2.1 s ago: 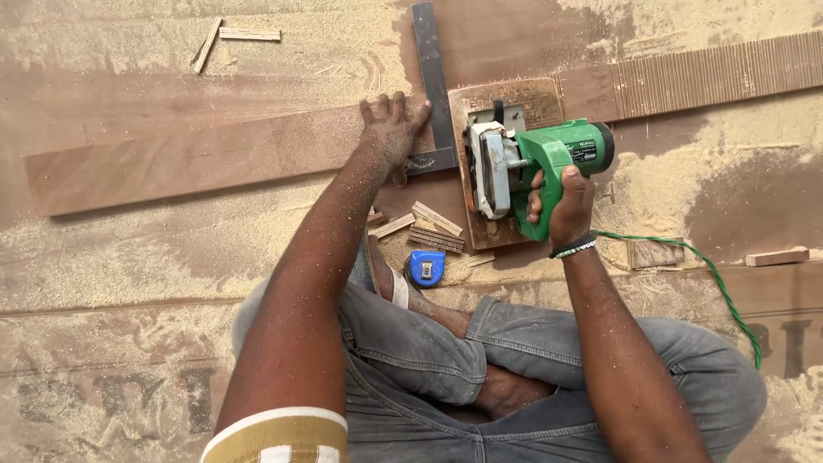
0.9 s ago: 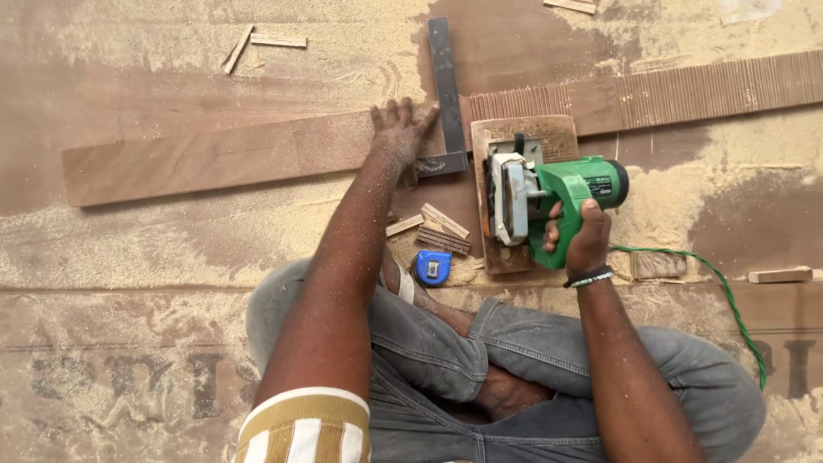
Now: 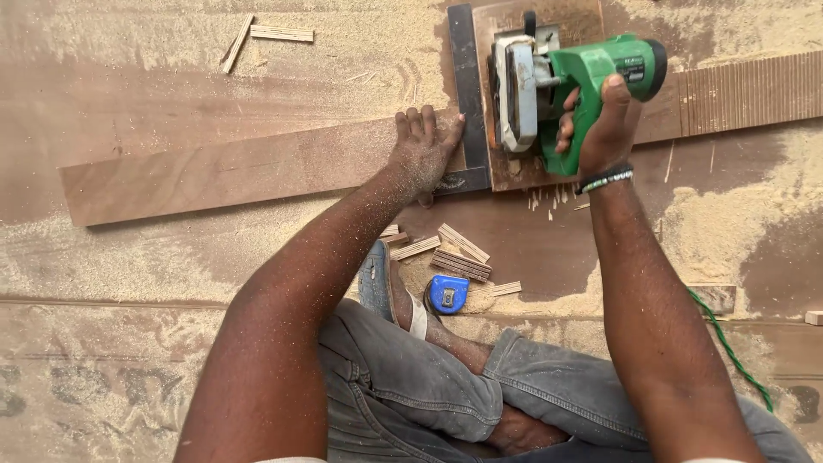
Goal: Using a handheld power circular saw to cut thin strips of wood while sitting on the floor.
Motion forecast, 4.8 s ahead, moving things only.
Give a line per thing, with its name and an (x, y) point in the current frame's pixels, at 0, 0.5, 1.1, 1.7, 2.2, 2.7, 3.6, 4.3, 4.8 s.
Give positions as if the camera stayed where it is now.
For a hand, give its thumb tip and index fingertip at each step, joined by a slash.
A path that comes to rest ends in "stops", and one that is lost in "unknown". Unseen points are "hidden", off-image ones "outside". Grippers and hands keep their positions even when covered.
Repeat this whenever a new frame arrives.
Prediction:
green circular saw: (562, 93) (602, 172) (585, 222) (576, 217) (579, 151) (592, 99) (578, 218) (577, 92) (613, 184)
black metal try square: (471, 118) (462, 124) (477, 132) (482, 133) (482, 133) (482, 133) (482, 133) (482, 133) (468, 107)
left hand: (424, 208)/(460, 115) (412, 207)/(456, 126) (434, 219)/(457, 130) (427, 226)/(467, 141) (423, 230)/(471, 144) (424, 223)/(470, 133) (424, 218)/(471, 130) (419, 220)/(466, 130) (438, 187)/(445, 160)
right hand: (618, 73)/(577, 94) (679, 175)/(616, 192) (646, 238)/(594, 246) (636, 243)/(582, 247) (650, 160)/(592, 175) (674, 85)/(613, 108) (646, 247)/(589, 247) (643, 61)/(587, 88) (714, 209)/(636, 215)

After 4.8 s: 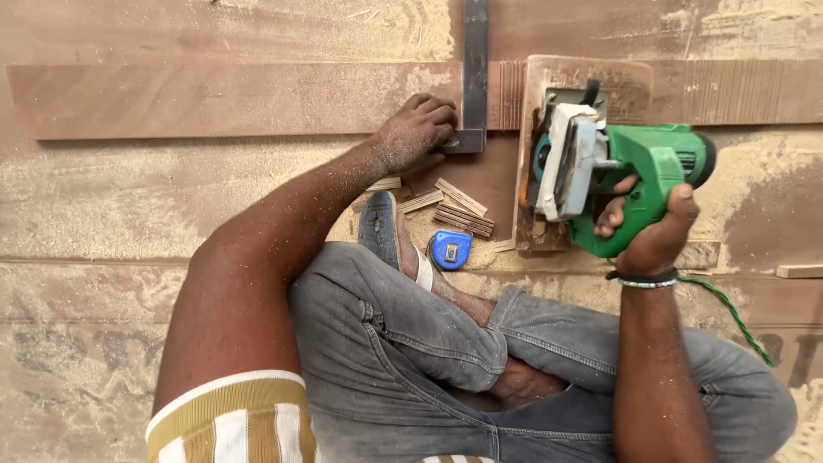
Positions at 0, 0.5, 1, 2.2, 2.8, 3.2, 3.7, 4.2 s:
green circular saw: (604, 165) (571, 185) (572, 166) (582, 16) (744, 191) (785, 201) (721, 224) (712, 229)
black metal try square: (475, 84) (480, 99) (456, 98) stops
left hand: (440, 163)/(448, 136) (443, 175)/(464, 106) (445, 185)/(472, 103) (446, 175)/(475, 89) (413, 167)/(418, 96) (399, 200)/(379, 133) (212, 263)/(176, 214) (171, 344)/(148, 332)
right hand: (693, 191)/(623, 196) (640, 209)/(585, 214) (659, 201)/(595, 209) outside/(614, 33) outside/(808, 233) (765, 269)/(766, 212) (732, 231)/(696, 200) (445, 180)/(465, 179)

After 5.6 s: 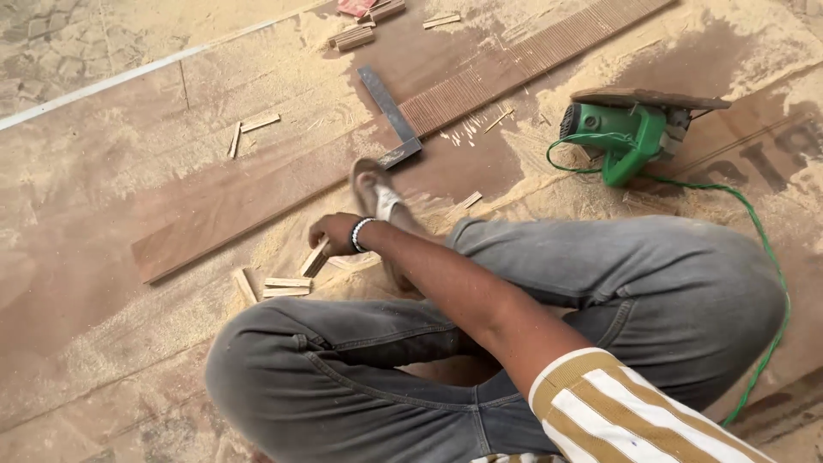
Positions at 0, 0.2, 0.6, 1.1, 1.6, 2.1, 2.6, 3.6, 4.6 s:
green circular saw: (630, 131) (630, 131) (630, 131) (630, 131) (630, 131) (630, 131) (630, 131) (630, 131) (733, 141)
black metal try square: (396, 122) (396, 122) (396, 122) (396, 122) (396, 122) (396, 122) (463, 76) (444, 87) hidden
blue tape measure: (457, 224) (457, 224) (457, 224) (430, 206) (307, 207) hidden hidden hidden hidden
thick dark plywood block: (316, 257) (322, 189) (481, 201) (532, 217) stops
right hand: (325, 256)/(315, 246) (315, 159)/(313, 163) (467, 191)/(471, 186) (476, 197)/(483, 185) (476, 192)/(481, 185) (474, 146)/(479, 148) (500, 131)/(497, 146) (734, 161)/(692, 174) (667, 215)/(631, 212)

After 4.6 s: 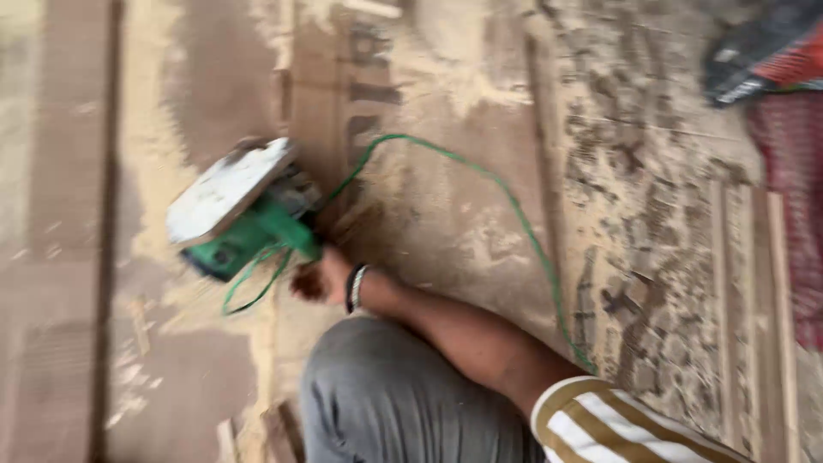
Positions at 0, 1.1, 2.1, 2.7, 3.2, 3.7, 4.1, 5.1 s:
green circular saw: (244, 212) outside outside (127, 402) (127, 420) (101, 438) (100, 426) outside
right hand: (310, 233)/(292, 274) (100, 416)/(80, 409) (131, 385)/(162, 408) (146, 316)/(171, 333) (143, 321)/(182, 341) (113, 336)/(149, 350) (105, 324)/(140, 337) (86, 375)/(133, 389)

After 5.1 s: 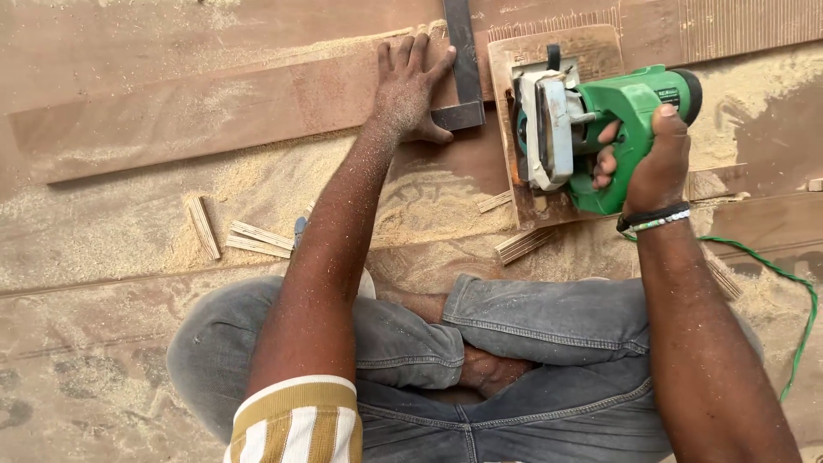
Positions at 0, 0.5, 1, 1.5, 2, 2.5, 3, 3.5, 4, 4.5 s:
green circular saw: (585, 126) (569, 115) (558, 90) outside (562, 60) (542, 79) (536, 35) outside (556, 70) (549, 78)
black metal try square: (464, 67) (455, 50) (455, 50) (455, 50) (446, 32) (446, 22) (446, 22) (446, 22) (446, 3) (452, 5)
left hand: (445, 148)/(451, 48) (439, 137)/(446, 32) (437, 134)/(443, 30) (430, 137)/(437, 36) (430, 130)/(429, 37) (427, 120)/(434, 29) (425, 128)/(437, 36) (423, 131)/(437, 36) (439, 102)/(438, 68) (440, 115)/(434, 17)
right hand: (676, 101)/(615, 134) (649, 103)/(594, 135) (636, 80)/(582, 110) outside (647, 20)/(592, 60) (606, 63)/(565, 97) (605, 10)/(559, 51) outside (627, 45)/(581, 79) (621, 68)/(576, 98)

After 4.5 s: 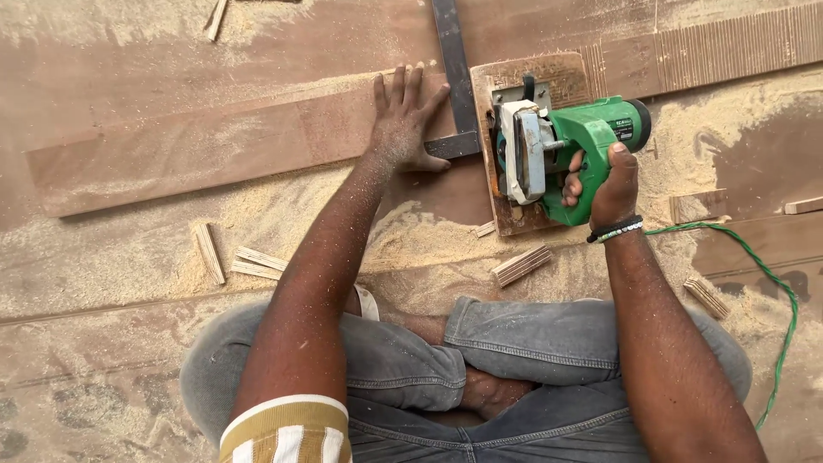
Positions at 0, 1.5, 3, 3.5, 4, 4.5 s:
green circular saw: (553, 145) (561, 59) (547, 103) (535, 50) (556, 47) (553, 106)
black metal try square: (459, 84) (459, 84) (459, 84) (459, 84) (459, 84) (451, 51)
left hand: (445, 172)/(440, 86) (442, 168)/(442, 91) (438, 156)/(445, 65) (435, 165)/(448, 75) (426, 157)/(438, 66) (432, 143)/(436, 59)
right hand: (620, 140)/(578, 163) (645, 21)/(590, 47) (616, 91)/(573, 122) (604, 16)/(562, 52) (635, 12)/(585, 54) (620, 85)/(579, 116)

